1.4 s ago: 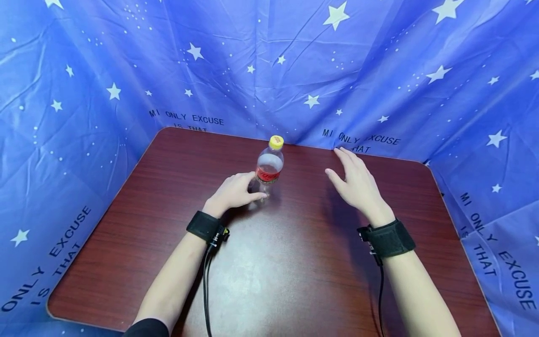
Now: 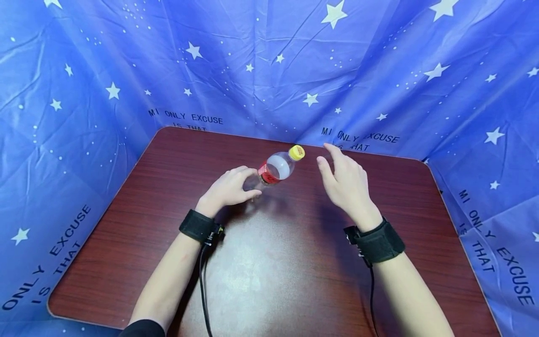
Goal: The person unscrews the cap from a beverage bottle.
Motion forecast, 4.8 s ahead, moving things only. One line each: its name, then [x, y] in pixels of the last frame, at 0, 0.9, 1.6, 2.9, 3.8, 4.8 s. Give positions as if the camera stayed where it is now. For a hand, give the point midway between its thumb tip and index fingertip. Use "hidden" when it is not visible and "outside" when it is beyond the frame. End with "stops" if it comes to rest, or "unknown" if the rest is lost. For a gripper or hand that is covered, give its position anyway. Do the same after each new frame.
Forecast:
clear plastic bottle with red label: [271, 172] [279, 178] [279, 178] [277, 185] [279, 188] [279, 190]
yellow bottle cap: [296, 153] [319, 168] [325, 171] [317, 179] [321, 180] [320, 184]
right hand: [328, 151] [325, 172] [330, 173] [323, 184] stops

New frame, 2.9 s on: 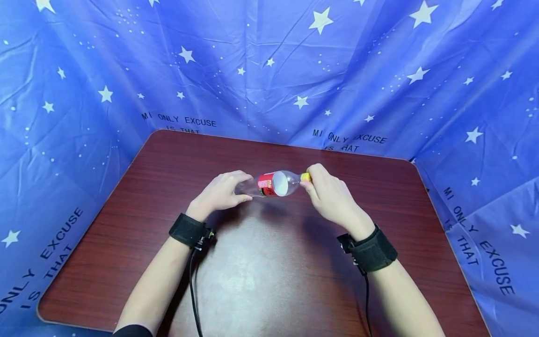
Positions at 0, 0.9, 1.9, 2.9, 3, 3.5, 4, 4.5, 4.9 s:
yellow bottle cap: [307, 177] [311, 178] [310, 182] [311, 184] [311, 184] [309, 186] stops
left hand: [259, 189] [257, 192] [258, 195] [258, 197] stops

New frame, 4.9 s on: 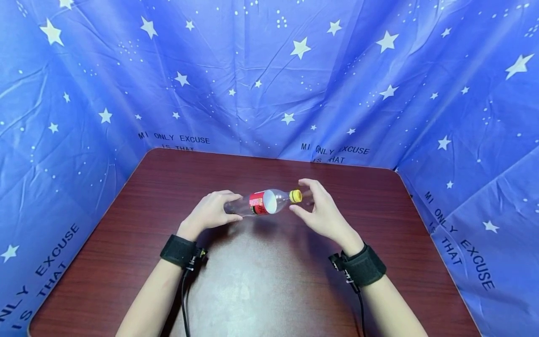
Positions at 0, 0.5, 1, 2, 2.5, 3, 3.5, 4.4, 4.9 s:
clear plastic bottle with red label: [260, 202] [261, 203] [262, 203] [255, 196] [251, 194] stops
yellow bottle cap: [296, 196] [297, 194] [300, 198] [323, 219] [327, 230] [328, 233] [322, 249] [318, 257] [318, 257]
right hand: [302, 195] [300, 197] [304, 199] [328, 223] [333, 233] [335, 238] [329, 252] [323, 261] [323, 261]

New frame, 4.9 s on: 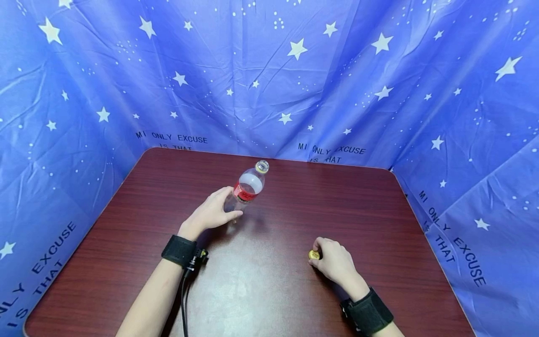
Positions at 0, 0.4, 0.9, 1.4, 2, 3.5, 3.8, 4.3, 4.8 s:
clear plastic bottle with red label: [246, 190] [247, 192] [249, 193] [254, 197] [258, 202] [270, 198] stops
left hand: [247, 205] [247, 207] [248, 207] [253, 211] [258, 215] [245, 205] unknown
right hand: [320, 259] [318, 255] [314, 229] [297, 203] [282, 201] [281, 187] stops

